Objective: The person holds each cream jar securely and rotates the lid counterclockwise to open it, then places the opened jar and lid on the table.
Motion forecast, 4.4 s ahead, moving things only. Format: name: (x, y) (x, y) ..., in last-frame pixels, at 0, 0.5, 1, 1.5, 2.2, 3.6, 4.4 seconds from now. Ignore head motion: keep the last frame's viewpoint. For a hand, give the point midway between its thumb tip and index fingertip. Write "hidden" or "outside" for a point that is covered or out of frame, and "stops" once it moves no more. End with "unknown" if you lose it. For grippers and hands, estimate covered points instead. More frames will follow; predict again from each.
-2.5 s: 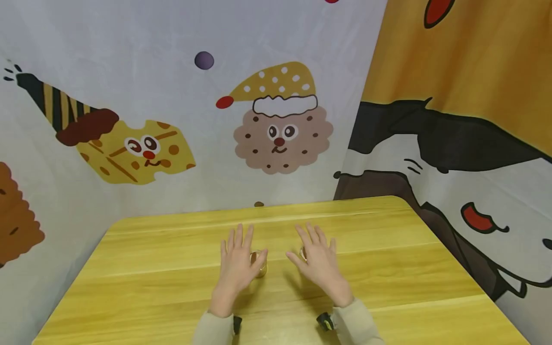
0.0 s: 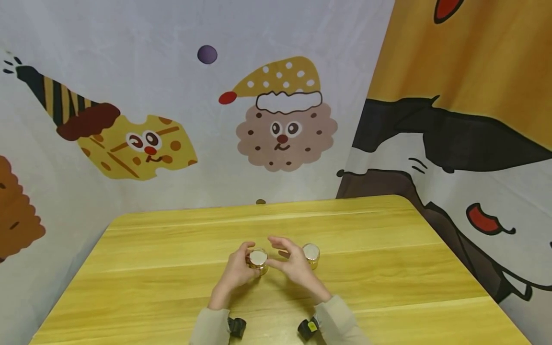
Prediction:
gold cream jar with white inner seal: (258, 265) (259, 264) (258, 260) (258, 253) (266, 247) (278, 247) (278, 247)
round gold lid with white lining: (258, 258) (258, 256) (257, 253) (257, 247) (266, 238) (280, 237) (280, 236)
left hand: (259, 259) (259, 259) (259, 258) (260, 252) (266, 245) (279, 244) (278, 244)
right hand: (269, 251) (270, 250) (271, 247) (276, 243) (280, 238) stops

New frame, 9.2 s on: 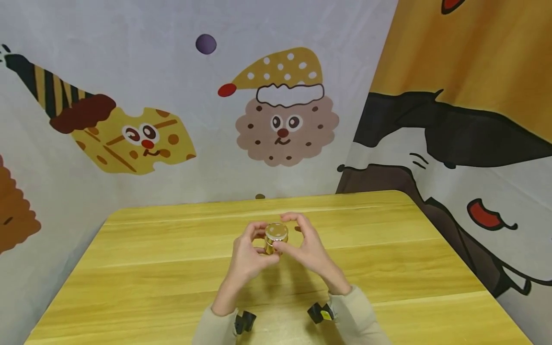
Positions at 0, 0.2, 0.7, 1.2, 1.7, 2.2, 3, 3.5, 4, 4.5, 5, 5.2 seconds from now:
gold cream jar with white inner seal: (275, 243) (273, 243) (270, 242) (272, 242) (273, 242) (273, 243) (271, 244) (269, 241) (261, 240) (250, 242) (241, 246) (239, 246)
round gold lid with white lining: (277, 233) (274, 233) (272, 232) (274, 232) (274, 231) (276, 232) (276, 227) (287, 226) (297, 228) (313, 234) (330, 242) (336, 245)
left hand: (275, 240) (274, 240) (271, 241) (273, 241) (274, 241) (273, 241) (273, 241) (271, 243) (262, 242) (251, 244) (243, 248) (241, 249)
right hand: (279, 233) (277, 234) (274, 232) (275, 231) (276, 233) (275, 235) (276, 229) (288, 228) (298, 231) (313, 237) (333, 244) (339, 247)

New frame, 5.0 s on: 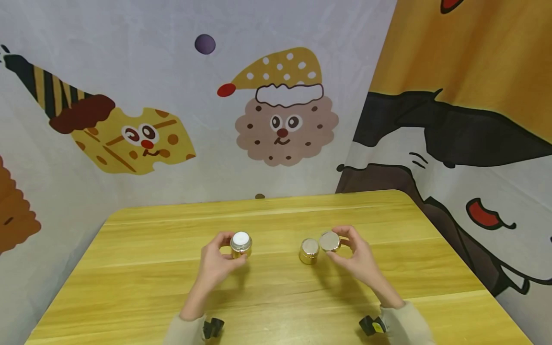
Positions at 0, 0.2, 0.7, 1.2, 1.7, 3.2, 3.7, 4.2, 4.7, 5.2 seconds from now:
gold cream jar with white inner seal: (241, 245) (239, 246) (237, 246) (236, 247) (237, 247) (237, 249) (235, 253) (235, 260) (234, 264) (234, 266)
round gold lid with white lining: (329, 241) (335, 244) (348, 250) (353, 253) (357, 258) (358, 274) stops
left hand: (243, 248) (240, 249) (238, 249) (237, 250) (238, 250) (238, 251) (237, 257) (236, 264) (235, 267) (234, 269)
right hand: (332, 244) (338, 247) (346, 252) (355, 255) (356, 260) (356, 279) stops

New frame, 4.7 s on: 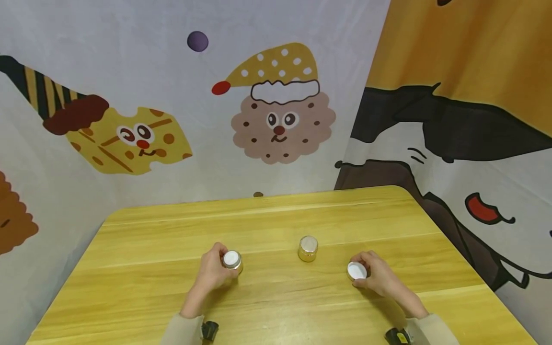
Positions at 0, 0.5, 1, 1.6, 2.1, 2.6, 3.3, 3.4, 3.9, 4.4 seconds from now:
left hand: (234, 266) (233, 268) (232, 267) (246, 250) (266, 246) (287, 247) (303, 252) (305, 254) (308, 254) (310, 255)

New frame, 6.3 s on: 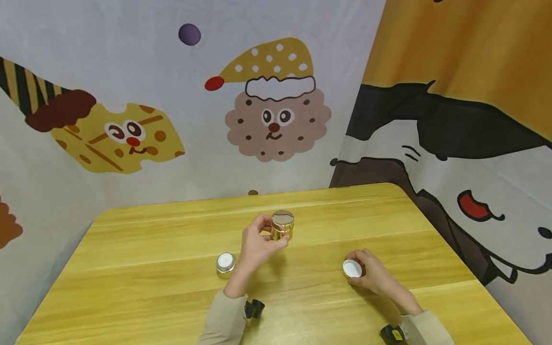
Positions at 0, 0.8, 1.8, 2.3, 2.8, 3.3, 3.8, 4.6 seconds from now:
right hand: (349, 273) (333, 246) (296, 224) (281, 225) stops

